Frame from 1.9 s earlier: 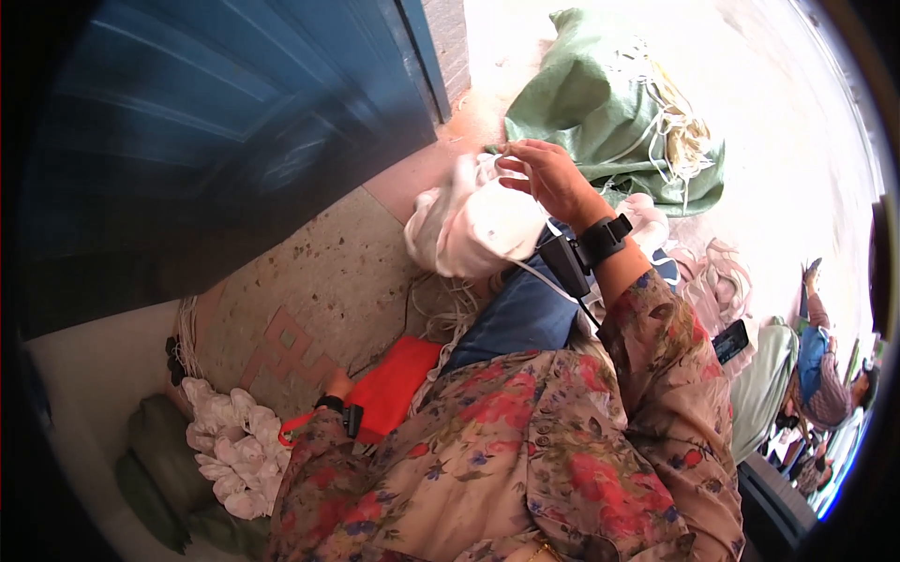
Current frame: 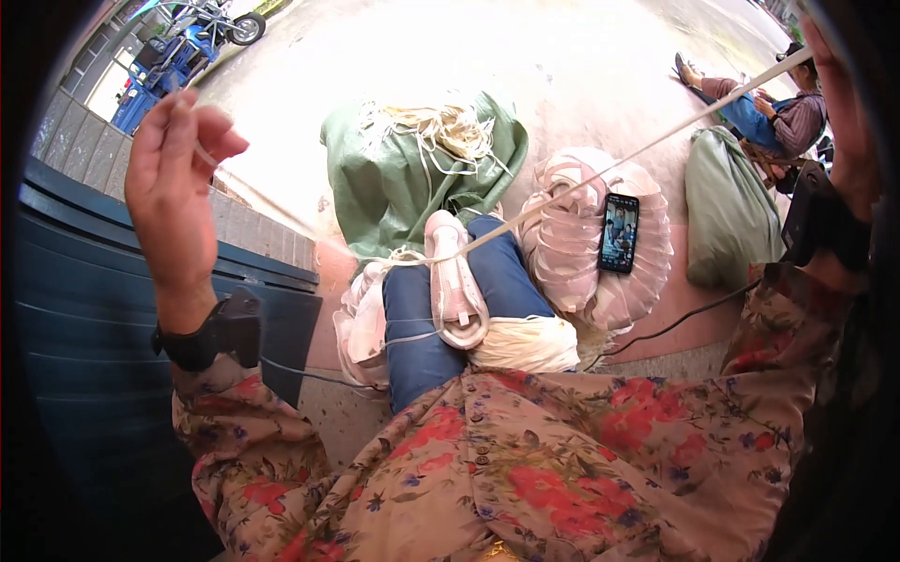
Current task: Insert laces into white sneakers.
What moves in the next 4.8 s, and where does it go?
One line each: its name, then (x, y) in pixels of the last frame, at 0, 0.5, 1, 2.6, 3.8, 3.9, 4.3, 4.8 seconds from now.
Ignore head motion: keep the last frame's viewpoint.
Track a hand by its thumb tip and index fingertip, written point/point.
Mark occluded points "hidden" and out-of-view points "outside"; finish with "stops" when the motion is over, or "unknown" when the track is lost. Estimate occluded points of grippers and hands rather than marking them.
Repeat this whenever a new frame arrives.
flat cream shoelace: (485, 239) (481, 248) (428, 228) hidden (457, 262) (460, 258) (470, 244) (470, 246)

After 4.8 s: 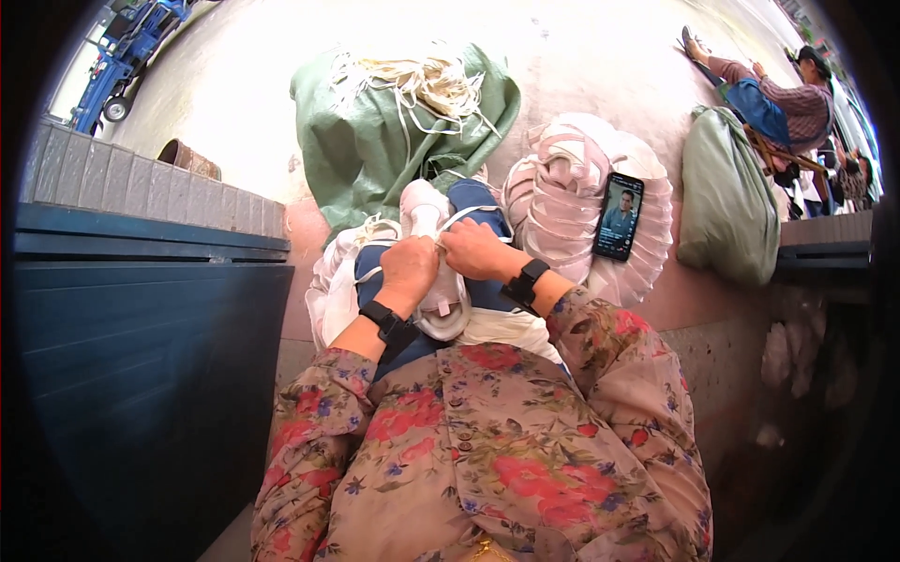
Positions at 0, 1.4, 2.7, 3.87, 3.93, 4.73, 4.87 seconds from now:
flat cream shoelace: (447, 225) (444, 237) (411, 232) (454, 214) (455, 215) (435, 239) (439, 238)
left hand: (434, 252)/(425, 255) (402, 296)/(398, 297) (404, 251)/(404, 248) (411, 259)/(410, 249) (411, 259)/(409, 249) (431, 288)/(433, 278) (453, 293)/(458, 285)
right hand: (450, 256)/(452, 250) (433, 304)/(428, 294) (424, 237)/(433, 234) (420, 264)/(420, 262) (419, 264)/(420, 262) (447, 289)/(449, 296) (470, 252)/(460, 269)

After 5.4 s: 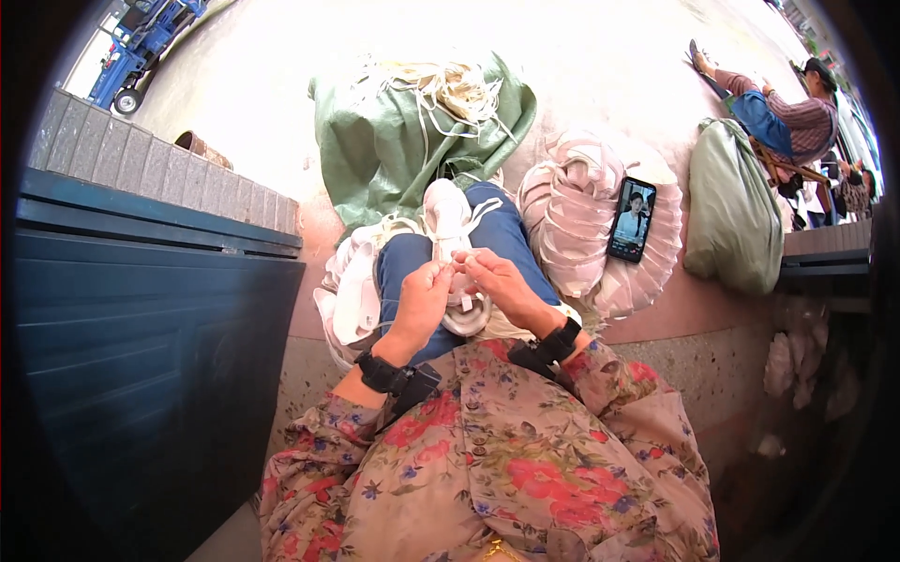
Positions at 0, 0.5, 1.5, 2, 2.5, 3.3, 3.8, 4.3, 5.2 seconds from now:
flat cream shoelace: (465, 229) (464, 230) (603, 211) (621, 170) (601, 178) (493, 238) (476, 247) (473, 248) (480, 249)
left hand: (449, 267)/(458, 271) (454, 276)/(460, 281) (444, 231)/(445, 223) (465, 222)/(465, 217) (453, 220)/(455, 211) (134, 256)/(139, 266) (461, 279)/(467, 291) (471, 274)/(480, 290) (439, 291)/(428, 294)

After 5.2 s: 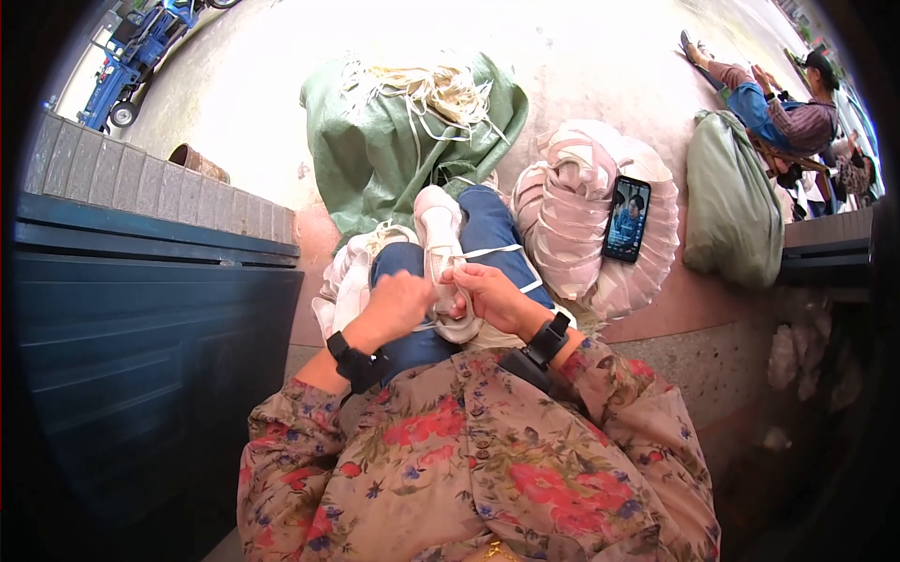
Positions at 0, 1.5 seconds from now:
left hand: (431, 298)/(420, 301) (439, 238)/(442, 233)
right hand: (457, 270)/(446, 280) (457, 287)/(452, 300)

